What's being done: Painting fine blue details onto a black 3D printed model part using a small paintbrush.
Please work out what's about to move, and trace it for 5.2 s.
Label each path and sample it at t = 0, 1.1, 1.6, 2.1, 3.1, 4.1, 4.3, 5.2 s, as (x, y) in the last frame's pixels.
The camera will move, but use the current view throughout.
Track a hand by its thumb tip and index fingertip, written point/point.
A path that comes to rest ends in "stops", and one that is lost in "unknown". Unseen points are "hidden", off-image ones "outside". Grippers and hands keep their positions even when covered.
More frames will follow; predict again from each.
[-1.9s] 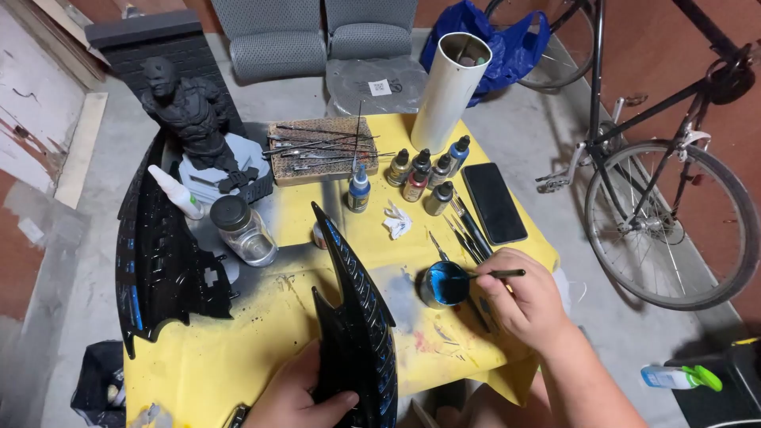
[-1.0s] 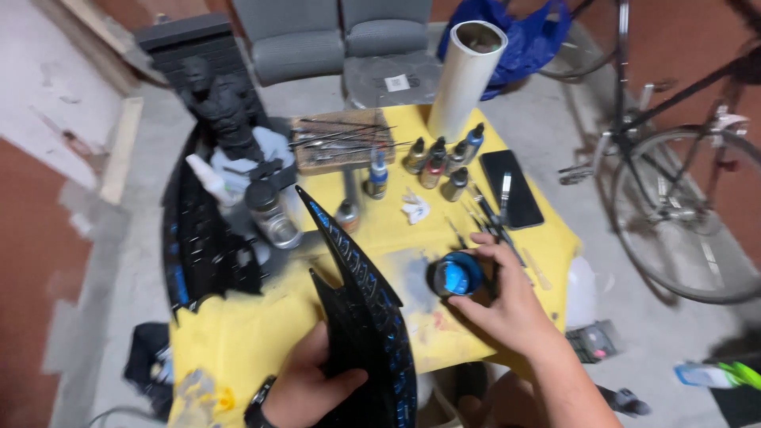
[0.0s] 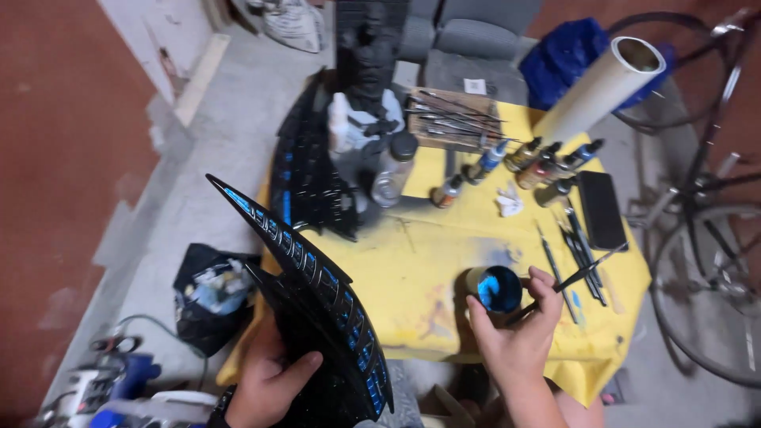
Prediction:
black wing-shaped model part with blue details: (319, 311) (420, 275) (407, 293) (411, 293) (412, 288) (411, 296) (414, 295) (433, 292)
fine black paintbrush: (559, 289) (702, 377) (612, 284) (596, 276) (605, 251) (607, 297) (596, 291) (662, 350)
small cup of blue paint: (493, 290) (558, 297) (561, 302) (547, 286) (544, 273) stops
left hand: (317, 352)/(308, 304) (422, 325)/(418, 267) (400, 325)/(400, 277) (405, 332)/(406, 284) (408, 328)/(408, 281) (404, 325)/(406, 280) (407, 326)/(409, 281) (430, 315)/(431, 273)
right hand: (475, 302)/(533, 283) (671, 383)/(661, 368) (544, 318)/(586, 296) (525, 305)/(570, 279) (523, 295)/(563, 254) (605, 292)/(593, 286) (593, 288)/(582, 284) (672, 370)/(657, 346)

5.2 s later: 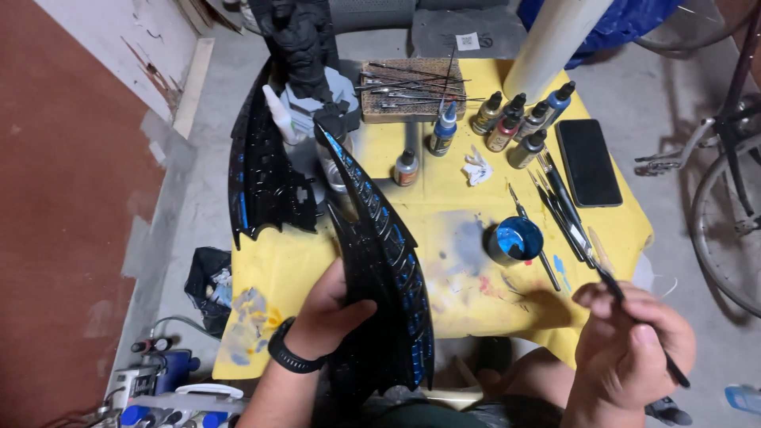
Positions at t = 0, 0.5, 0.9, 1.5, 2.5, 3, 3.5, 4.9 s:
black wing-shaped model part with blue details: (380, 276) (403, 308) (378, 303) (425, 303) (476, 328) (483, 330) stops
fine black paintbrush: (630, 311) (594, 395) outside outside outside outside outside outside
left hand: (375, 299)/(380, 255) (397, 337)/(396, 294) (370, 334)/(357, 277) (416, 321)/(434, 264) (472, 323)/(476, 297) (478, 324)/(483, 296) stops
right hand: (639, 333)/(627, 308) (568, 385)/(575, 372) outside/(570, 411) outside outside outside outside outside

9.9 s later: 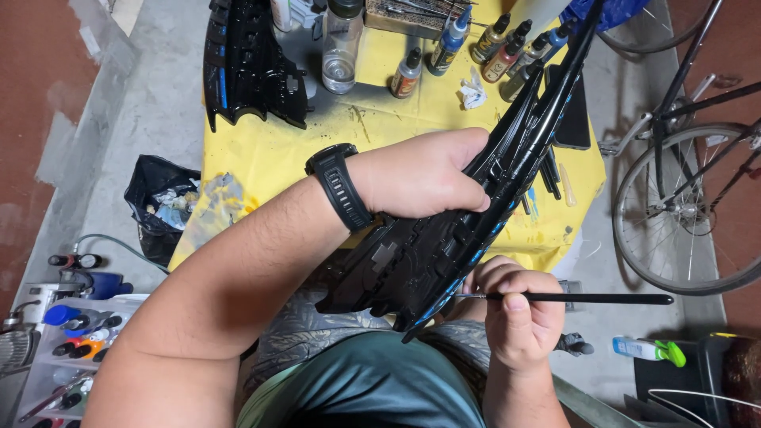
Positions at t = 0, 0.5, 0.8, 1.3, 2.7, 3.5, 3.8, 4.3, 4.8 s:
black wing-shaped model part with blue details: (484, 212) (483, 211) (482, 211) (481, 211) (478, 210) (419, 183) (413, 182) (389, 189) (403, 179)
fine black paintbrush: (561, 297) (561, 296) (561, 295) (559, 297) (556, 298) (585, 302) (574, 296) (595, 214) (550, 167)
left hand: (485, 202)/(488, 181) (482, 203)/(487, 182) (482, 202)/(483, 183) (481, 203)/(489, 183) (477, 201)/(485, 182) (417, 169)/(443, 129) (405, 166)/(430, 118) (368, 168)/(389, 134) (395, 170)/(413, 147)
right hand: (515, 298)/(502, 299) (515, 297)/(504, 294) (515, 295)/(503, 293) (514, 297)/(503, 293) (512, 298)/(499, 294) (547, 299)/(540, 282) (542, 291)/(527, 273) (564, 201)/(564, 195) (528, 160)/(530, 158)

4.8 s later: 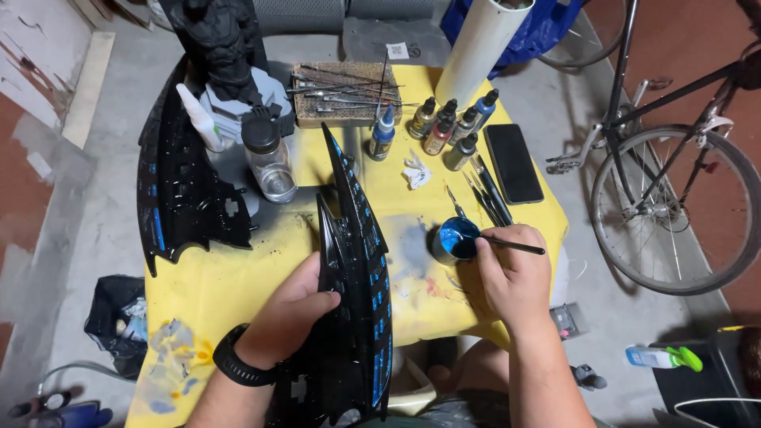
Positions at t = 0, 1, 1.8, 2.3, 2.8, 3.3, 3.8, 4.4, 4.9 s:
black wing-shaped model part with blue details: (354, 297) (346, 283) (345, 285) (346, 293) (346, 293) (349, 297) (351, 306) (346, 322) (368, 351)
fine black paintbrush: (505, 244) (479, 337) (482, 333) (484, 330) (485, 331) (479, 323) (472, 313) (605, 346) (621, 364)
left hand: (342, 294)/(361, 257) (331, 293)/(349, 264) (334, 295)/(342, 263) (331, 307)/(339, 267) (332, 309)/(347, 267) (334, 310)/(352, 276) (336, 314)/(359, 284) (312, 353)/(260, 271) (338, 395)/(276, 301)
right hand: (482, 240)/(484, 236) (454, 333)/(454, 324) (456, 332)/(454, 323) (463, 329)/(455, 325) (463, 330)/(455, 326) (463, 324)/(452, 318) (454, 315)/(445, 313) (590, 344)/(571, 335) (612, 362)/(597, 355)

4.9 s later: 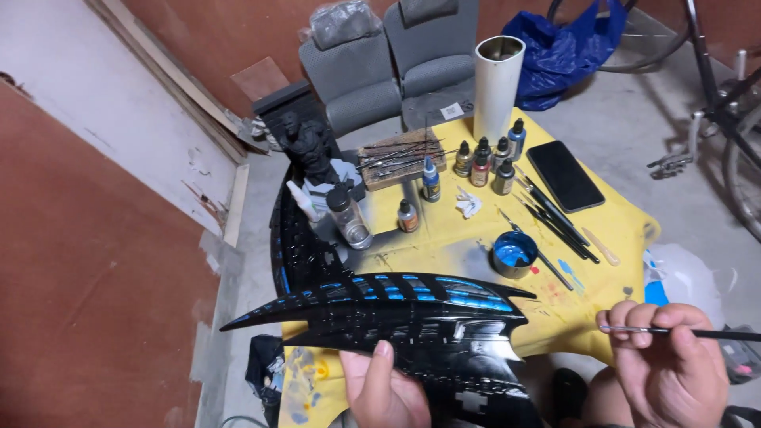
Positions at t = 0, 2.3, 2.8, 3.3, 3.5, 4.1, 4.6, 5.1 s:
fine black paintbrush: (690, 333) hidden hidden (697, 335) (704, 339) (690, 340) (672, 337) (691, 340)
left hand: (389, 345)/(346, 291) (424, 338)/(378, 308) (419, 338)/(387, 314) (415, 354)/(372, 306) (417, 356)/(375, 304) (424, 352)/(380, 311) (431, 357)/(383, 311) (424, 355)/(379, 310)

